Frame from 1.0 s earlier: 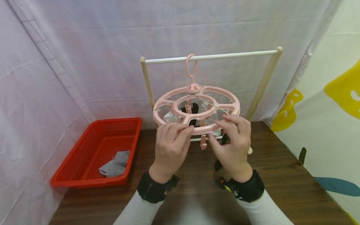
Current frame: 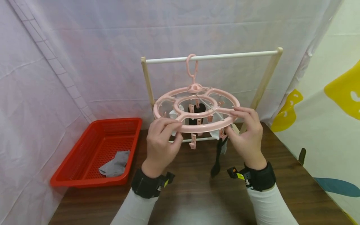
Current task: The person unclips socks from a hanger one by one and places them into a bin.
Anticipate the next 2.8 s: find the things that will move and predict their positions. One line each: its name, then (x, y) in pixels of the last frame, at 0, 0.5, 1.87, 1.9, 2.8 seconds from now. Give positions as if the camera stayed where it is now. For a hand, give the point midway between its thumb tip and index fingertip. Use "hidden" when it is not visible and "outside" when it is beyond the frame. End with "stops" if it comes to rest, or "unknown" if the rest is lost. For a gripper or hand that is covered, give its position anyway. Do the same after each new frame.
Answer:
left hand: (178, 126) (170, 123) (180, 130) (181, 130) (177, 127)

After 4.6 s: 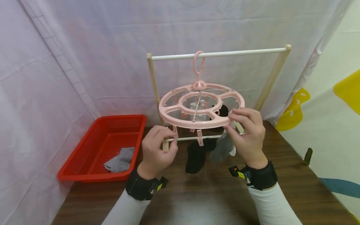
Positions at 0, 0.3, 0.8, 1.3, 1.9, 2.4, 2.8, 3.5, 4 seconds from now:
black sock: (196, 156) (196, 156) (196, 155) (197, 158) (197, 159) (196, 159) (195, 162) (194, 163) (194, 164)
left hand: (174, 137) (183, 144) (195, 145) (197, 151) (195, 153) stops
right hand: (225, 121) (224, 121) (224, 121) (223, 121) (223, 123) (220, 128) (220, 134) (203, 149) (195, 144)

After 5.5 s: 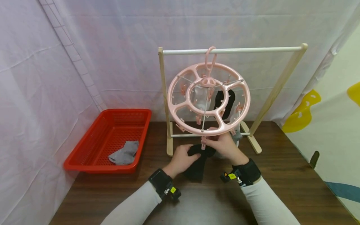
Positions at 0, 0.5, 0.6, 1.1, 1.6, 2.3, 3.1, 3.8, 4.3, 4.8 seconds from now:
black sock: (199, 161) (200, 162) (199, 162) (193, 160) (186, 155) (168, 144) (136, 131) (121, 132) (125, 140) (128, 144)
left hand: (198, 152) (198, 152) (198, 152) (193, 153) (184, 151) (167, 141) (132, 125) (116, 124) (123, 132) (128, 135)

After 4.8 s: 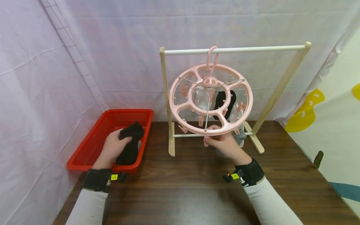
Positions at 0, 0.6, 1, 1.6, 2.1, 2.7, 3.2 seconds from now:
black sock: (130, 144) (131, 153) stops
left hand: (130, 135) (126, 131) (128, 131) (137, 130) (167, 124) (192, 119) (203, 131)

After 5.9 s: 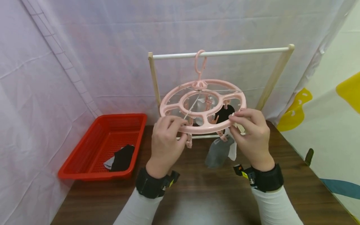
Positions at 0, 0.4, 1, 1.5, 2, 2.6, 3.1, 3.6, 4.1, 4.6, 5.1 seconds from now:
gray sock: (218, 152) (218, 152) (218, 152) (218, 152) (218, 152) (218, 152) (218, 152) (218, 152) (218, 152) (189, 153) (190, 154)
left hand: (184, 126) (190, 128) (195, 130) (189, 128) (181, 126) (173, 123) (170, 122) (171, 139) (177, 139) (187, 146) (190, 153)
right hand: (228, 120) (223, 122) (217, 124) (223, 120) (225, 118) (226, 118) (225, 119) (225, 119) (222, 120) stops

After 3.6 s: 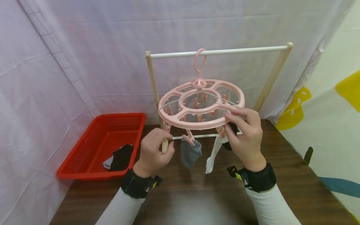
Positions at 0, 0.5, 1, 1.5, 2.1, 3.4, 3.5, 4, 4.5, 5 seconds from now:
gray sock: (191, 153) (191, 153) (187, 153) (189, 154) (190, 156) (190, 161) (189, 161) (192, 162) stops
left hand: (170, 139) (175, 138) (186, 145) (189, 152) (189, 154) (192, 156) stops
right hand: (223, 118) (221, 119) (220, 119) (220, 120) (217, 130) (188, 140) (189, 140) (191, 140) stops

